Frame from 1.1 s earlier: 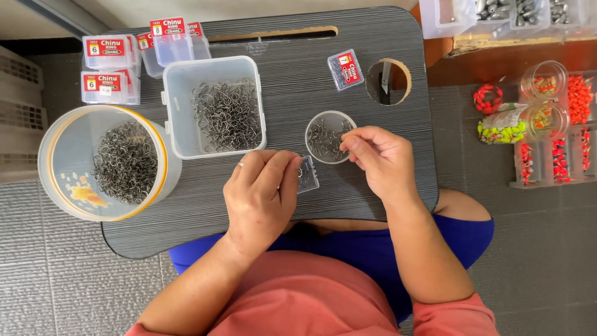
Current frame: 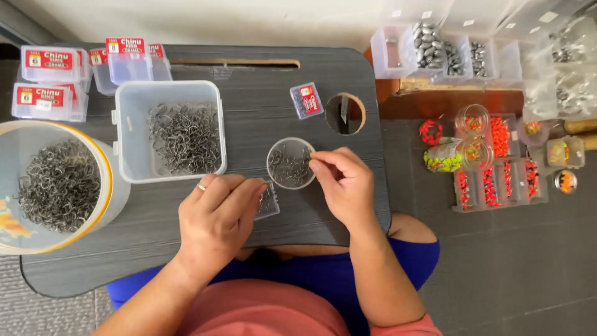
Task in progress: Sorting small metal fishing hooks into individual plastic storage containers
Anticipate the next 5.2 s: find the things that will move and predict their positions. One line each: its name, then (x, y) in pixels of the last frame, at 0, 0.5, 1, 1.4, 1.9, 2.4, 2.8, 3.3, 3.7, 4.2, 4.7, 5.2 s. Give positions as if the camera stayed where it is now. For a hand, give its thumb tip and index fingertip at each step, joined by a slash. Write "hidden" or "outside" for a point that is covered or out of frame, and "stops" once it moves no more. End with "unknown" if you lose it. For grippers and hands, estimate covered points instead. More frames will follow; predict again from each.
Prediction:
small bunch of metal fishing hooks: hidden hidden hidden hidden hidden hidden (297, 167) (299, 166) (305, 165) (304, 167) (307, 177) (298, 175)
left hand: (258, 186)/(260, 182) (252, 196)/(250, 189) (266, 213)/(258, 184) (282, 196)/(278, 179) (294, 166)/(292, 166) (265, 192)/(270, 191) (253, 199)/(253, 197) (290, 166)/(293, 159) (300, 172)/(304, 160) (294, 173)/(294, 170) (280, 171)/(287, 173) (254, 194)/(252, 185)
right hand: (313, 159)/(312, 154) (286, 168)/(288, 151) (291, 161)/(291, 157) (298, 157)/(298, 161) (307, 162)/(303, 166) (299, 167)/(300, 165) (302, 161)/(298, 166) (310, 162)/(305, 167) (314, 166)/(310, 172) (312, 164)/(309, 169) (314, 173)/(309, 176) (305, 170)/(301, 175)

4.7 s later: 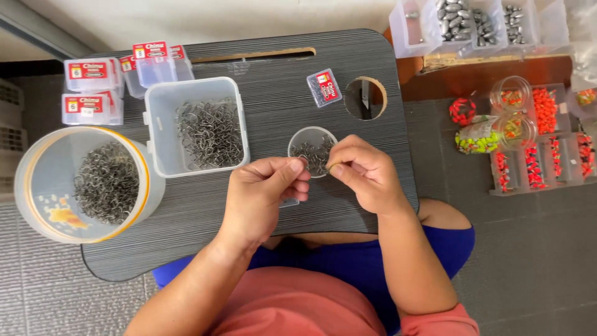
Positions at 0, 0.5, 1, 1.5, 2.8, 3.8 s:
small bunch of metal fishing hooks: (326, 168) (317, 167) (309, 172) (323, 160) (316, 160) (322, 155)
left hand: (299, 164)/(306, 165) (276, 186)/(273, 178) (298, 174)/(301, 174) (274, 186)/(279, 189) (296, 161)/(301, 162) (306, 174)/(310, 176)
right hand: (332, 164)/(327, 167) (323, 162)/(320, 167) (315, 165)/(311, 168) (333, 155)/(327, 156) (325, 158)/(321, 158) (328, 155)/(323, 151)

